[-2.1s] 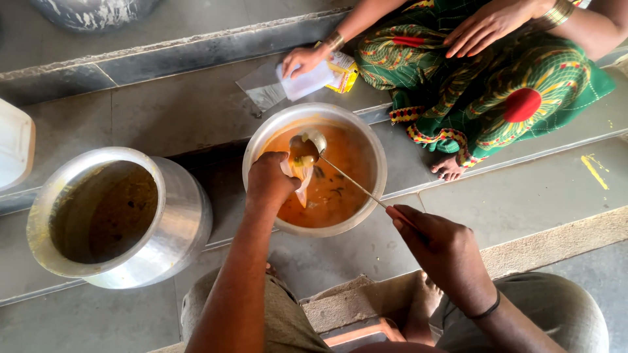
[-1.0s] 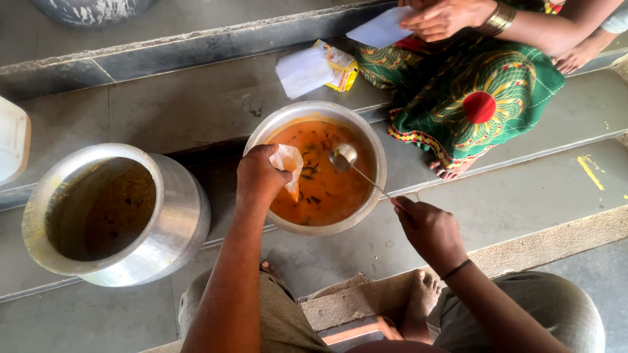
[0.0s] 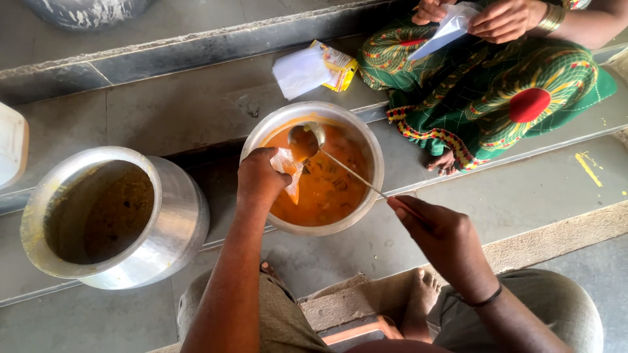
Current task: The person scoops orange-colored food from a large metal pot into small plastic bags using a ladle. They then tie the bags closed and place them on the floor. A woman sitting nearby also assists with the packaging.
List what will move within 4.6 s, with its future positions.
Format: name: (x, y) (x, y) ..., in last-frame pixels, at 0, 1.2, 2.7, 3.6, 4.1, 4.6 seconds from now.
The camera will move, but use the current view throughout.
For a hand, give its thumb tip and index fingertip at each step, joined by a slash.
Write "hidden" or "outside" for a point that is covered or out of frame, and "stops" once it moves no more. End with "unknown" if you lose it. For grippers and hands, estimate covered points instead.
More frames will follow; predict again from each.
steel ladle with pink handle: (351, 174) (358, 192) (349, 130) stops
small plastic bag of orange curry: (287, 174) (318, 185) (371, 266) (371, 281) (386, 271) (385, 274)
left hand: (289, 177)/(275, 147) (311, 192)/(308, 157) (359, 266)/(383, 240) (361, 273)/(386, 252) (381, 256)/(375, 250) (373, 260)/(369, 253)
right hand: (397, 212)/(394, 194) (374, 208)/(377, 209) (389, 251)/(386, 244) (389, 265)/(389, 261) (397, 269)/(395, 264) (403, 269)/(407, 268)

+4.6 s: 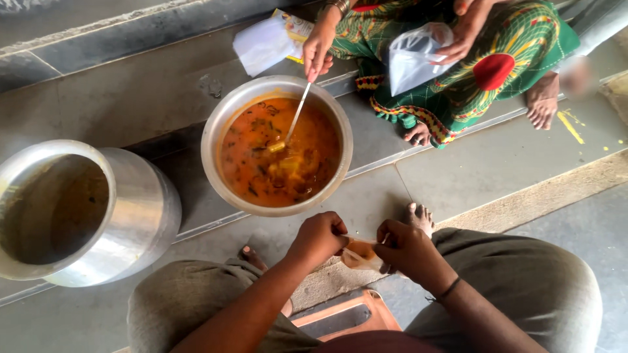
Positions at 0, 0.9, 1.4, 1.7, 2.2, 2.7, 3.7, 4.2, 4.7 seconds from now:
small plastic bag of orange curry: (360, 254) (365, 242) (371, 241) (354, 243) (351, 252) (362, 250) (368, 231) (351, 228) (338, 225)
left hand: (347, 241)/(343, 234) (345, 242)/(348, 236) (360, 233)/(357, 232) (348, 233)/(349, 228) (352, 266)/(345, 250) (339, 251)/(341, 252) (343, 234)/(346, 229) (350, 299)/(366, 271) (330, 215)/(326, 214)
right hand: (377, 247)/(381, 246) (389, 244)/(388, 240) (384, 248)/(389, 219) (367, 241)/(374, 239) (359, 251)/(364, 253) (373, 274)/(368, 235) (390, 241)/(377, 218) (427, 315)/(415, 291) (349, 207)/(351, 214)

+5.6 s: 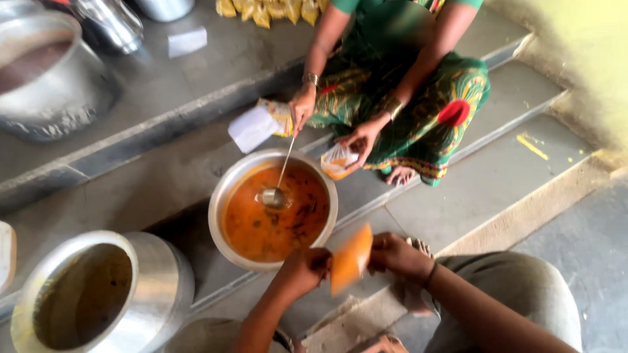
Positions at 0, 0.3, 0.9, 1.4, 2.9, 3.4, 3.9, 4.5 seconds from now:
small plastic bag of orange curry: (350, 259) (348, 294) (346, 274) (358, 273) (341, 253) (328, 247) (329, 255) (344, 278)
left hand: (327, 264)/(330, 270) (333, 278)/(332, 278) (343, 274)/(352, 281) (348, 264)/(338, 264) (328, 254)/(326, 256) unknown
right hand: (362, 256)/(359, 264) (356, 276)/(357, 279) (351, 270)/(351, 267) (354, 256)/(352, 253) (350, 267)/(357, 265) (336, 265)/(337, 264) (338, 274)/(334, 267) (345, 271)/(343, 262)

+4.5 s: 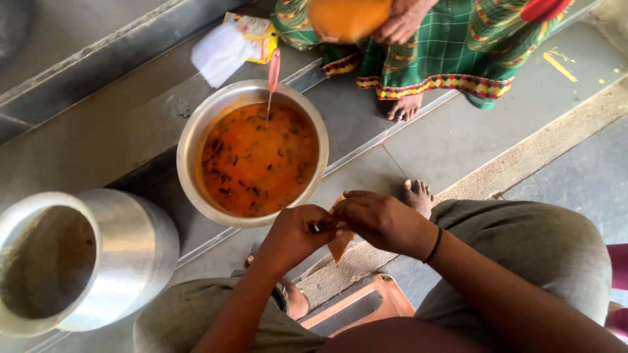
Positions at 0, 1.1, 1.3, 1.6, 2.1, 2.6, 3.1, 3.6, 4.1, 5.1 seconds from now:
small plastic bag of orange curry: (339, 233) (343, 213) (332, 211) (339, 213) (339, 210) (337, 215) (168, 120) (141, 106) (134, 107) (134, 107)
left hand: (337, 235)/(332, 227) (342, 221)/(329, 211) (329, 206)/(327, 195) (333, 210)/(329, 198) (330, 216)/(326, 213) (317, 210)/(312, 204) (149, 116)/(149, 122) (130, 109)/(131, 111) (216, 337)/(203, 326) outside
right hand: (341, 228)/(339, 218) (351, 215)/(348, 205) (342, 219)/(341, 207) (344, 217)/(344, 207) (351, 207)/(358, 209) (348, 207)/(349, 200) (354, 205)/(352, 189) (347, 216)/(345, 200) (328, 236)/(322, 219) (329, 281)/(323, 267)

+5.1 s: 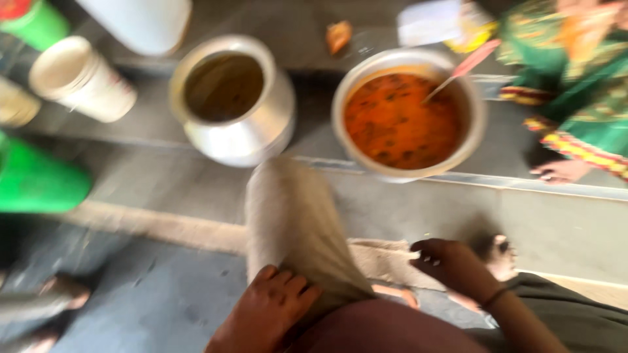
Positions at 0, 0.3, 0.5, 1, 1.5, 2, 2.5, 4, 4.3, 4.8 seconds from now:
empty clear plastic bag: hidden hidden hidden (460, 3) (462, 10) (439, 94) (383, 243) (454, 221) (468, 194) (455, 174)
left hand: (304, 321)/(317, 287) (366, 205)/(363, 199) (398, 113)/(392, 110) (468, 35)/(456, 35) (450, 9)/outside (426, 95)/(430, 93) (355, 244)/(346, 234) (359, 248)/(362, 185) (470, 186)/(466, 174) (464, 158)/(452, 156)
right hand: (415, 263)/(413, 250) (443, 257)/(441, 245) (530, 258)/(528, 245) (571, 257)/(572, 255) (569, 238)/(569, 234) (521, 186)/(520, 169) (422, 237)/(408, 238) (474, 218)/(466, 218) (479, 200)/(473, 202) (483, 183)/(472, 182)

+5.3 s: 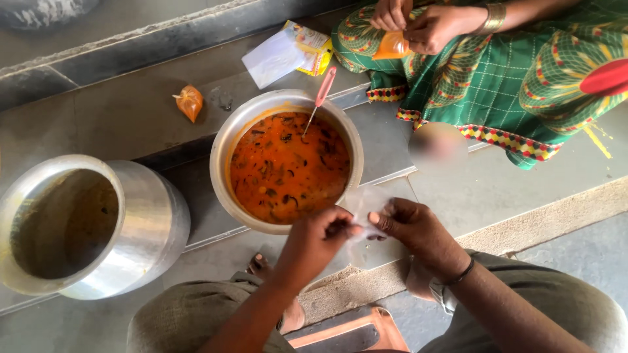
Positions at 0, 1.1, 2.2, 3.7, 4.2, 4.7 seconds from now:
empty clear plastic bag: (364, 224) (348, 231) (368, 211) (361, 214) (353, 217) (354, 219)
left hand: (358, 232)/(351, 223) (341, 240)/(343, 236) (347, 250)/(359, 204) (355, 239)/(355, 222) (349, 231)/(349, 210) (343, 242)/(347, 208)
right hand: (371, 218)/(370, 222) (372, 246)/(360, 238) (393, 238)/(381, 216) (385, 222)/(392, 207) (367, 236)/(369, 219) (376, 235)/(367, 205)

